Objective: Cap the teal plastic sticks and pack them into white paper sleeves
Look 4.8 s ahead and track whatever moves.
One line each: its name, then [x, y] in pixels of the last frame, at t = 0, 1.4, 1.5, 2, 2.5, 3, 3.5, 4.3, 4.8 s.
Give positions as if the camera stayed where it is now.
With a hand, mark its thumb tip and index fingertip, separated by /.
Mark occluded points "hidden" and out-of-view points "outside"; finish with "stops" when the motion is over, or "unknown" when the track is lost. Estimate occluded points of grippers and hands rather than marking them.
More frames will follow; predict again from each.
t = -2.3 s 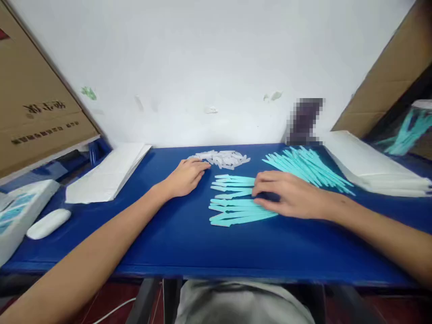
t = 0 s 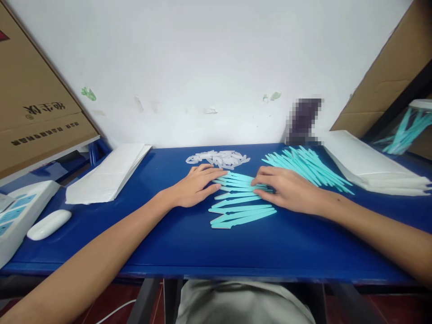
teal plastic stick: [238, 200] [241, 198] [241, 197] [241, 195] [242, 197] [243, 199] [240, 178] hidden hidden
clear plastic cap: hidden hidden [203, 178] [202, 193] [213, 200] [220, 203] [220, 178] hidden hidden
clear plastic cap: hidden hidden hidden hidden hidden hidden hidden [198, 166] [201, 186]
left hand: [222, 186]/[230, 174] [204, 176]/[206, 176] [206, 180]/[205, 179] [203, 196]/[197, 195] [209, 202]/[207, 204] [223, 205]/[214, 207] [221, 182]/[220, 182] [189, 170]/[199, 168] [197, 189]/[196, 188]
right hand: [256, 190]/[252, 188] [264, 200]/[266, 204] [264, 198]/[263, 202] [265, 194]/[264, 197] [264, 195]/[266, 200] [257, 200]/[255, 203] [260, 181]/[255, 182] [257, 203]/[256, 206] [267, 207]/[270, 211]

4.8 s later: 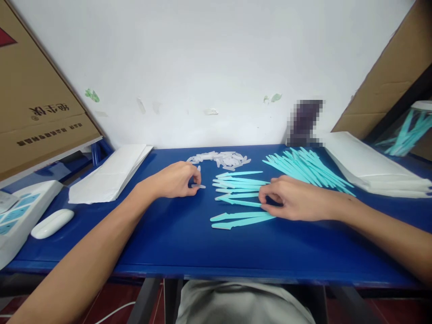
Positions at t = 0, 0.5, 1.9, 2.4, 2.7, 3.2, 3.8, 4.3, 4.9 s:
teal plastic stick: [244, 203] [243, 196] [244, 199] [241, 180] hidden hidden hidden hidden hidden
teal plastic stick: [242, 215] [242, 215] [242, 215] [242, 215] [242, 215] [242, 211] [241, 197] [240, 193] [242, 198]
clear plastic cap: [201, 186] [211, 192] [221, 200] hidden hidden hidden hidden hidden hidden
clear plastic cap: hidden hidden hidden hidden hidden [203, 179] [218, 200] [220, 198] [224, 199]
left hand: [197, 189]/[197, 188] [214, 194]/[208, 193] [220, 203]/[216, 206] [206, 169]/[206, 174] [200, 170]/[200, 167] [197, 179]/[198, 180] [215, 203]/[212, 204] [214, 200]/[211, 201] [226, 202]/[220, 206]
right hand: [267, 208]/[270, 212] [268, 201]/[273, 206] [261, 201]/[261, 207] [260, 179]/[257, 181] [255, 200]/[249, 197] [255, 211]/[252, 213] [260, 196]/[264, 200] [263, 193]/[268, 197] [259, 198]/[262, 204]

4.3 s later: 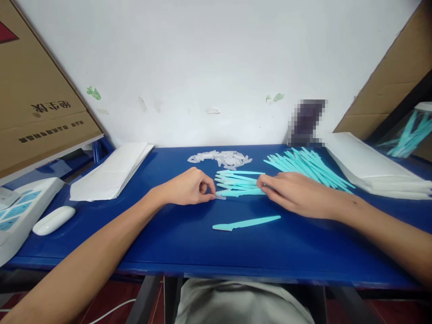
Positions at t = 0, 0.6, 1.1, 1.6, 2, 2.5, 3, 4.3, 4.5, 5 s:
teal plastic stick: [242, 193] [243, 198] [241, 177] hidden hidden hidden hidden hidden hidden hidden
teal plastic stick: [246, 223] [246, 223] [246, 223] [246, 223] [246, 222] [246, 214] [244, 196] [244, 199] [244, 202] [244, 203]
clear plastic cap: hidden hidden hidden hidden hidden [212, 171] [203, 207] [218, 204] [227, 210] [217, 205]
left hand: [215, 199]/[212, 200] [228, 201]/[221, 205] [221, 175]/[221, 166] [230, 193]/[231, 173] [228, 180]/[232, 168] [209, 172]/[211, 174] [201, 210]/[196, 208] [219, 210]/[209, 209] [225, 214]/[214, 213] [218, 211]/[208, 211]
right hand: [264, 193]/[269, 197] [260, 198]/[263, 203] [260, 175]/[258, 177] [257, 201]/[257, 197] [255, 224]/[258, 222] [263, 214]/[261, 219] [258, 196]/[257, 202] [258, 198]/[267, 207] [256, 202]/[265, 211] [260, 200]/[268, 209]

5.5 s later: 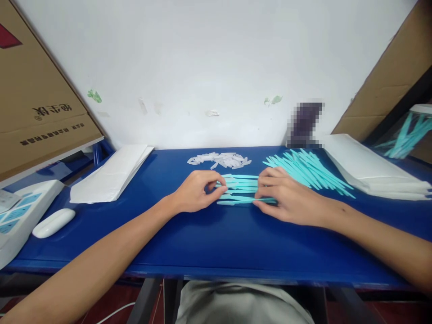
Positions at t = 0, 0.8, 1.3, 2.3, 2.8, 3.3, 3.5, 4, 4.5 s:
white paper sleeve: [112, 174] [112, 174] [112, 174] [112, 174] [112, 174] [112, 174] [107, 175] [106, 152] [58, 174]
bundle of capped teal sticks: [242, 186] [240, 189] [233, 194] [287, 151] [276, 164] [282, 164] [282, 163] [273, 171] [222, 194]
left hand: [226, 189]/[224, 190] [218, 175]/[219, 178] [214, 170]/[216, 175] [214, 167]/[215, 178] [217, 171]/[217, 179] [154, 157]/[135, 145] [148, 158]/[123, 150] [137, 137]/[107, 129] [58, 190]/[62, 154]
right hand: [254, 202]/[262, 207] [247, 206]/[238, 173] [240, 202]/[235, 193] [255, 155]/[265, 166] [248, 168]/[265, 174] [253, 163]/[268, 171] [252, 165]/[267, 173] [247, 174]/[264, 182] [228, 191]/[236, 193]

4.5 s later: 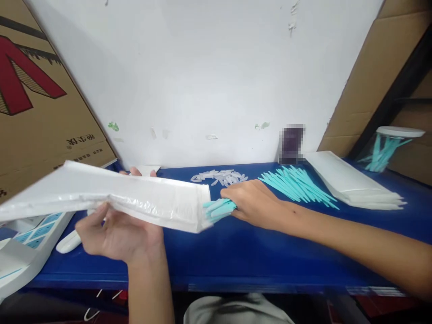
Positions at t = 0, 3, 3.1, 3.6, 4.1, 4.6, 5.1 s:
white paper sleeve: [118, 196] [350, 172] [350, 176] stops
small bunch of teal sticks: hidden hidden hidden [278, 181] [273, 186] [248, 211] [248, 211]
left hand: [111, 207]/[115, 183] [206, 172]/[204, 178] [194, 170]/[193, 178] [190, 175]/[189, 183] [199, 179]/[197, 186] [213, 188]/[212, 195] [214, 190]/[214, 195]
right hand: [228, 205]/[235, 207] [344, 148]/[350, 154] [334, 141]/[338, 148] [270, 182]/[286, 183] [270, 189]/[276, 186] [249, 207]/[250, 203] [254, 215]/[257, 207]

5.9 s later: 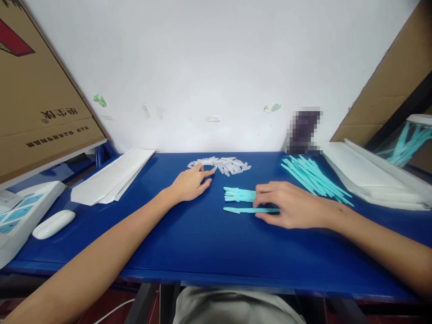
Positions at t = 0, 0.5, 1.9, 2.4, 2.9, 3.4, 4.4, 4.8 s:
teal plastic stick: [252, 210] [252, 210] [253, 192] [254, 206] hidden hidden hidden hidden
clear plastic cap: hidden [209, 177] [222, 210] [212, 188] hidden hidden hidden hidden
left hand: [211, 180]/[214, 172] [208, 180]/[214, 177] [222, 217]/[212, 212] [213, 189]/[205, 188] [229, 209]/[238, 195] [237, 226]/[250, 204] [233, 211]/[245, 193] [232, 217]/[241, 196]
right hand: [257, 214]/[259, 214] [261, 214]/[266, 218] [259, 196]/[263, 203] [258, 206]/[254, 202] [258, 204]/[260, 207] [258, 195]/[255, 194] [259, 198]/[259, 203] [256, 201]/[256, 205]

